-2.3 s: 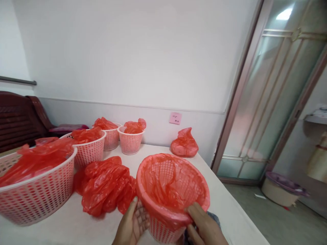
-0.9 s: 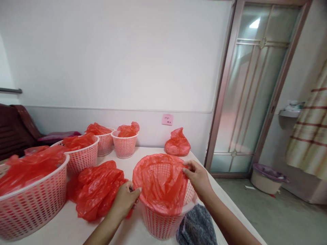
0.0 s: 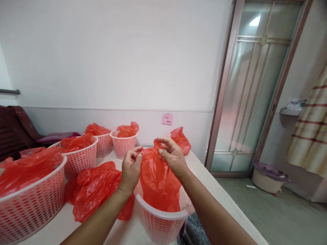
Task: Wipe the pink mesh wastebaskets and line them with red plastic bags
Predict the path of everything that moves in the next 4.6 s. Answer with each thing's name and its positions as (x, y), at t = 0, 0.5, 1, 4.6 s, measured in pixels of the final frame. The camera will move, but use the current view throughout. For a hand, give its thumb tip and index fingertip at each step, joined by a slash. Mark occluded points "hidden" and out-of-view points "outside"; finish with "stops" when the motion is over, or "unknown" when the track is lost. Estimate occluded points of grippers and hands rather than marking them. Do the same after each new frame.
red plastic liner bag: (158, 177) (158, 174) (144, 183) (85, 224)
left hand: (141, 153)/(139, 157) (143, 161)/(148, 160) (126, 196)/(132, 188) unknown
right hand: (158, 150)/(157, 140) (166, 154)/(165, 147) (143, 222)/(127, 204) (110, 207)/(111, 198)

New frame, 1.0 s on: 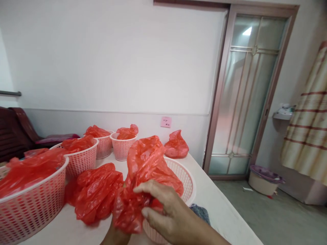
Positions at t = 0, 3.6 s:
red plastic liner bag: (146, 180) (89, 220)
right hand: (146, 212)/(132, 196) (113, 204)/(113, 197)

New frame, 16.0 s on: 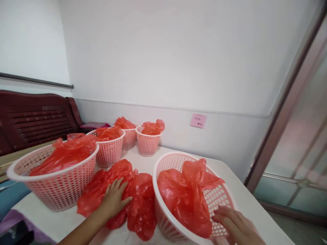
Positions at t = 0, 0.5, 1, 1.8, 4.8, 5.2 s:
pink mesh wastebasket: hidden (184, 195) (159, 145) (149, 155) (135, 158) (135, 158)
pile of red plastic bags: (118, 195) (121, 199) (124, 199) (123, 199) (114, 212) (114, 212)
left hand: (129, 196)/(126, 182) (126, 214)/(127, 201) (123, 223)/(125, 205) (123, 218)/(126, 204) (135, 237)/(138, 242) (145, 242)/(143, 242)

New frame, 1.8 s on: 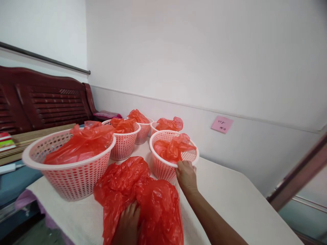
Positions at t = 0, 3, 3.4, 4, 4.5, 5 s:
pink mesh wastebasket: (172, 157) (154, 156) stops
pile of red plastic bags: (137, 201) (134, 223) stops
left hand: (136, 224)/(139, 207) outside outside outside unknown

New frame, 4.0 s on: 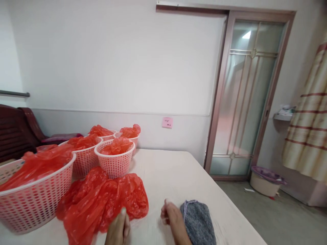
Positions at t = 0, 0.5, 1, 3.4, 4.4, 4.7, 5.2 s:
pile of red plastic bags: (101, 201) (101, 201) (101, 201) (101, 201) (108, 197) (105, 193) (105, 190)
left hand: (125, 208)/(127, 228) (116, 166)/(130, 194) (107, 173)/(122, 204) unknown
right hand: (166, 200)/(162, 214) (196, 161)/(176, 181) (207, 167)/(180, 191) unknown

